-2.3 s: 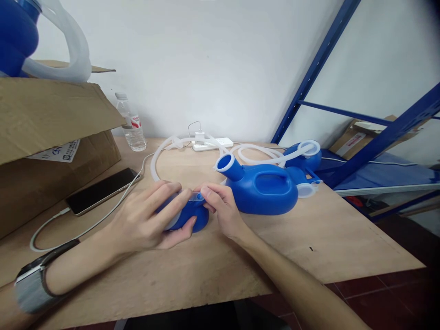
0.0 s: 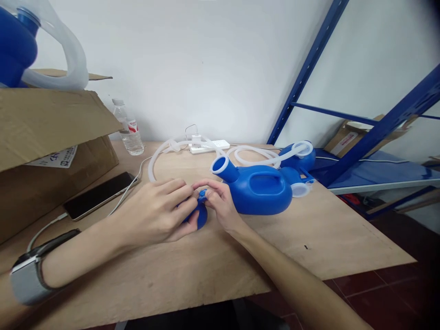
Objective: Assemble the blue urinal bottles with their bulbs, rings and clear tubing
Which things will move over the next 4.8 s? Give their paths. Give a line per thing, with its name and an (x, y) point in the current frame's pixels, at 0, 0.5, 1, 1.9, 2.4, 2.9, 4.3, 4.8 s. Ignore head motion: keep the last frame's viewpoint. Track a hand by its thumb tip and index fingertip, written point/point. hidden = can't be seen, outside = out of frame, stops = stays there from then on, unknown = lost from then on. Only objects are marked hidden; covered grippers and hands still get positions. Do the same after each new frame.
small blue bulb funnel with nozzle: (197, 211) (180, 200) (142, 193) (159, 176) (148, 176) (145, 175) (141, 175) (145, 179)
long clear corrugated tube with cap: (170, 144) (170, 144) (170, 144) (170, 144) (170, 144) (171, 191) (197, 196) (198, 198)
left hand: (198, 208)/(197, 200) (181, 198)/(186, 184) (130, 180)/(132, 172) (153, 170)/(143, 160) (140, 167)/(132, 160) (136, 166)/(129, 158) (130, 164)/(122, 156) (137, 169)/(131, 165)
right hand: (200, 192)/(188, 192) (190, 195)/(185, 179) (279, 212)/(287, 179) (283, 181)/(288, 174) unknown

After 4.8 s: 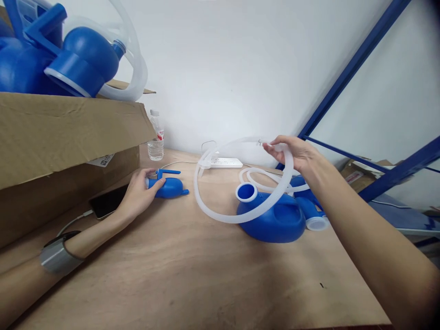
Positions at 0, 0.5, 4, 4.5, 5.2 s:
small blue bulb funnel with nozzle: (168, 188) (169, 187) (170, 171) stops
long clear corrugated tube with cap: (232, 219) (235, 233) (258, 291) (264, 328) (261, 297)
right hand: (270, 146)/(267, 140) (249, 148)/(246, 144) (280, 149)/(272, 147) (298, 154)/(287, 150) (337, 123)/(312, 118)

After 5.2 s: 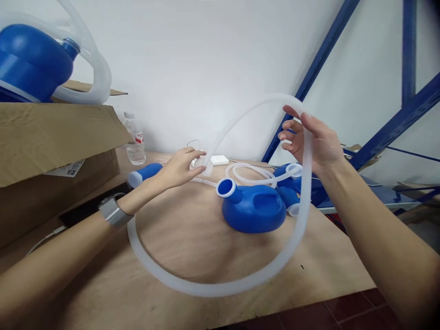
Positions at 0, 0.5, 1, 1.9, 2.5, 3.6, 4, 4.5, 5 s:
blue urinal bottle with handle: (253, 208) (253, 208) (253, 208) (253, 208) (253, 208) (237, 209) (236, 210) (232, 211) (232, 210)
long clear corrugated tube with cap: (237, 287) (245, 294) (293, 317) (243, 178) (244, 194) (229, 181) (226, 180) (222, 181) (221, 184)
left hand: (206, 166)/(206, 155) (216, 177)/(208, 168) (204, 167)/(210, 162) (220, 189)/(224, 197) (223, 198)/(237, 194) (220, 202)/(216, 189) (212, 199)/(209, 186) (216, 202)/(210, 193) (211, 204)/(215, 187)
right hand: (298, 113)/(280, 110) (284, 126)/(254, 118) (266, 155)/(277, 126) (253, 165)/(252, 153) (247, 172)/(249, 179) (232, 164)/(233, 154) (234, 201)/(237, 167) (225, 206)/(229, 179) (225, 206)/(234, 186)

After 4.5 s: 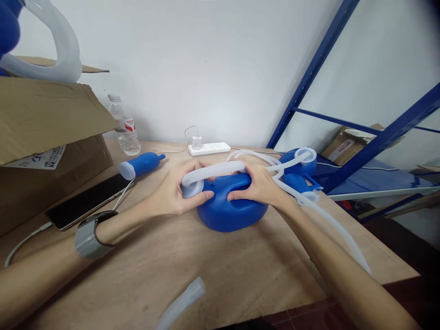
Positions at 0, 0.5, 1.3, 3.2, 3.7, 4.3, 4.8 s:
long clear corrugated tube with cap: (220, 169) (219, 172) (217, 166) (211, 166) stops
left hand: (213, 193)/(205, 183) (206, 196)/(210, 176) (206, 186)/(212, 186) (203, 186)/(208, 187) (201, 187)/(206, 188) (201, 186)/(208, 186) (200, 185)/(209, 186)
right hand: (224, 197)/(229, 167) (224, 197)/(235, 175) (223, 189)/(227, 172) unknown

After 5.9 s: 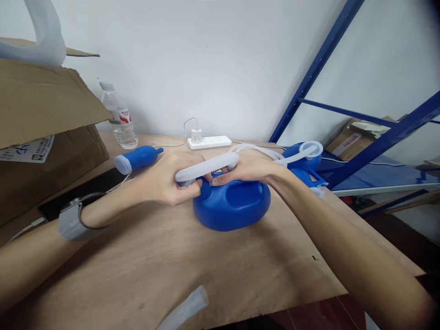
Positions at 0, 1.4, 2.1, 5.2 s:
blue urinal bottle with handle: (231, 202) (243, 177) (229, 166) (231, 164)
long clear corrugated tube with cap: (212, 165) (232, 132) (250, 237) (310, 241)
left hand: (198, 184)/(203, 188) outside/(186, 314) (132, 97)/(119, 96) (136, 187)/(138, 189)
right hand: (211, 187)/(212, 180) (225, 152)/(232, 151) (229, 136)/(234, 118) (194, 181)/(187, 172)

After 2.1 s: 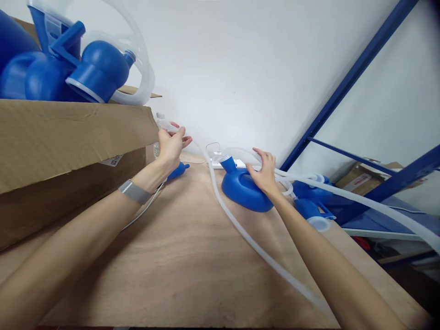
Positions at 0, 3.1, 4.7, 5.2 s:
long clear corrugated tube with cap: (265, 255) (321, 267) (324, 251) (326, 250)
left hand: (186, 129)/(178, 127) (173, 195)/(171, 197) (193, 196)/(188, 198) (193, 199)/(182, 204)
right hand: (249, 163)/(254, 149) (217, 197)/(210, 188) (218, 202)/(215, 190) (218, 210)/(211, 199)

